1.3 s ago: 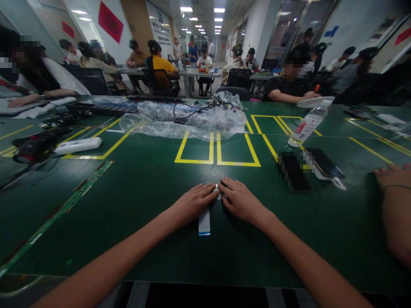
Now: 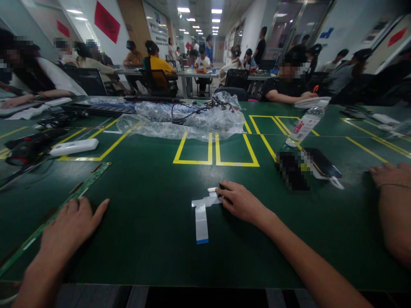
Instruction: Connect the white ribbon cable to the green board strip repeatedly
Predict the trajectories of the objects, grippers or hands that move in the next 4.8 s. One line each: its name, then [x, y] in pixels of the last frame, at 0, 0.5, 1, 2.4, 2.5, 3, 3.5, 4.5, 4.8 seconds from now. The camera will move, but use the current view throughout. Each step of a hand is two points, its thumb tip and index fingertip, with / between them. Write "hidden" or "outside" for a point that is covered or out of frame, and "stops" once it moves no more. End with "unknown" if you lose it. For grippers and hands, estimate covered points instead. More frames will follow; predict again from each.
long green circuit board strip: [100, 205] [124, 201] [192, 181] stops

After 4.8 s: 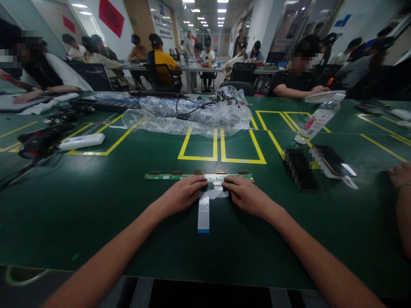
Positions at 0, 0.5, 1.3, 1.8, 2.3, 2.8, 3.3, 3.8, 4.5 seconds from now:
left hand: [200, 192]/[210, 184] [202, 194]/[211, 185] [203, 196]/[212, 186] [203, 196]/[212, 186] [204, 196]/[212, 186] [207, 202]/[217, 193] [210, 204]/[220, 195] [209, 202]/[219, 194] [207, 199]/[219, 193]

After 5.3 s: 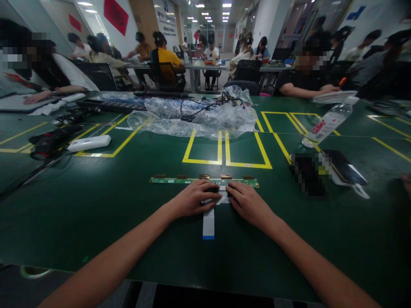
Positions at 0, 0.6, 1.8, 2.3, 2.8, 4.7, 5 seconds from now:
white ribbon cable: [209, 213] [209, 213] [157, 231] [116, 212] [117, 209] [209, 210] [209, 210]
long green circuit board strip: [205, 181] [203, 182] [128, 211] [79, 214] [72, 216] [76, 214] [122, 203]
left hand: [213, 204]/[222, 196] [212, 203]/[221, 192] [162, 214]/[167, 197] [112, 202]/[106, 191] [112, 202]/[103, 190] [119, 207]/[115, 194] [162, 209]/[158, 190]
right hand: [231, 198]/[225, 187] [231, 201]/[224, 189] [258, 218]/[247, 201] [275, 241]/[264, 229] [275, 240]/[264, 227] [235, 197]/[228, 189] [233, 201]/[225, 194]

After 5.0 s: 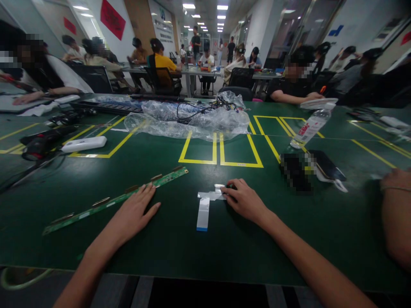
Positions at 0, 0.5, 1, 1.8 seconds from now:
white ribbon cable: [205, 204] [207, 215] stops
long green circuit board strip: [121, 198] [200, 179] stops
left hand: [159, 204]/[155, 187] [222, 203]/[221, 184] [214, 201]/[218, 186] [216, 204]/[217, 186]

